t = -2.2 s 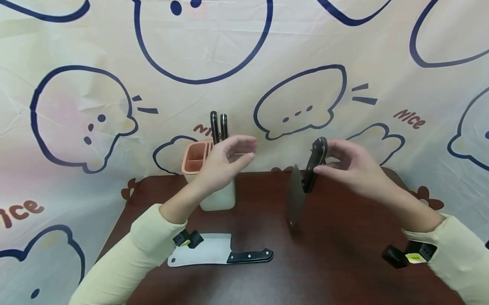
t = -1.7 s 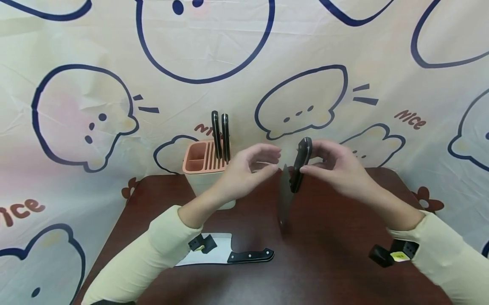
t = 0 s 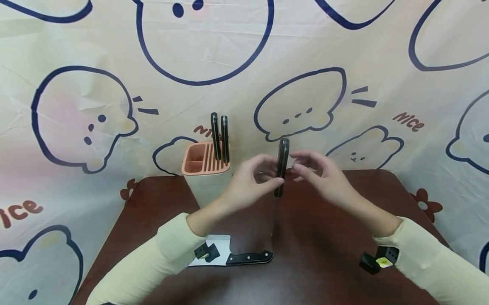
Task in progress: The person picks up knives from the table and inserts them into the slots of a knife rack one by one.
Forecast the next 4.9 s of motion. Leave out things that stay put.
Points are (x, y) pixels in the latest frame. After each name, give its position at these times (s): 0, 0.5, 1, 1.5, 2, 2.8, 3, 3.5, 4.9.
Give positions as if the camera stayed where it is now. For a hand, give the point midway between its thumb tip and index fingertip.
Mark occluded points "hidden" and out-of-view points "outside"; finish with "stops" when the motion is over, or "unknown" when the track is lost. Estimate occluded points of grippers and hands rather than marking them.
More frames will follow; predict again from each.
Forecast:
black-handled broad kitchen knife: (277, 192) (270, 194) (259, 193) (241, 191) (221, 183) (197, 145) (193, 137) (186, 114) (192, 105)
left hand: (277, 172) (268, 170) (254, 168) (235, 165) (214, 154) (185, 114) (182, 103) (174, 81) (180, 76)
right hand: (288, 161) (278, 184) (269, 209) (261, 229) (254, 243) (246, 260) stops

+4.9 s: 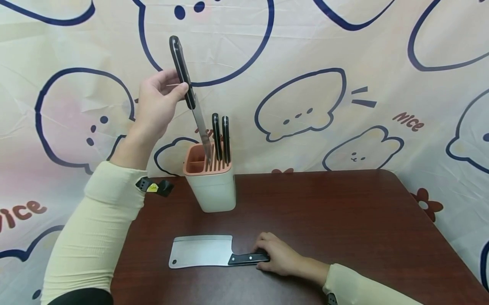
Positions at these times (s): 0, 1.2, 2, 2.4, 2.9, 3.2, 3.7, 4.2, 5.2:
black-handled broad kitchen knife: (193, 105) (206, 136) (209, 150) (209, 154) stops
black-handled cleaver with hole in blade: (223, 254) (232, 245) (253, 231) (277, 211) (297, 204) (302, 200) (305, 196) (302, 191) (279, 190)
left hand: (181, 77) (198, 114) (202, 133) (203, 138) (203, 143) (204, 143) (197, 137) (201, 140) (247, 165)
right hand: (249, 261) (258, 242) (279, 222) (305, 199) (321, 186) (321, 179) (321, 172) (316, 167) (275, 165)

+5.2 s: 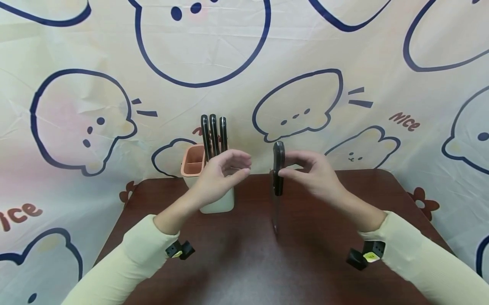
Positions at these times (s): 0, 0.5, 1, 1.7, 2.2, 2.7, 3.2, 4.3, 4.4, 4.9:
black-handled cleaver with hole in blade: (277, 191) (263, 192) (256, 192) (242, 191) (219, 181) (199, 168) (185, 148) (176, 109) stops
left hand: (245, 165) (254, 171) (252, 173) (238, 170) (213, 156) (190, 143) (173, 122) (162, 83) (162, 83) (165, 86)
right hand: (273, 165) (257, 164) (252, 162) (248, 157) (241, 161) (229, 165) (225, 164) stops

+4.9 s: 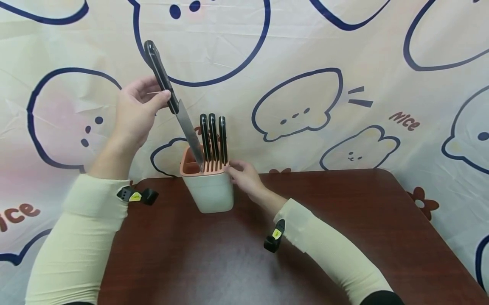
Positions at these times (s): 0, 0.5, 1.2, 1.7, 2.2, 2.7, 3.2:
black-handled cleaver with hole in blade: (177, 110) (186, 120) (197, 143) (202, 157) (204, 163) stops
left hand: (164, 85) (176, 99) (188, 124) (193, 141) (195, 150) (194, 150) (170, 148)
right hand: (222, 164) (222, 164) (222, 164) (222, 164) (222, 165) (222, 164) (247, 153)

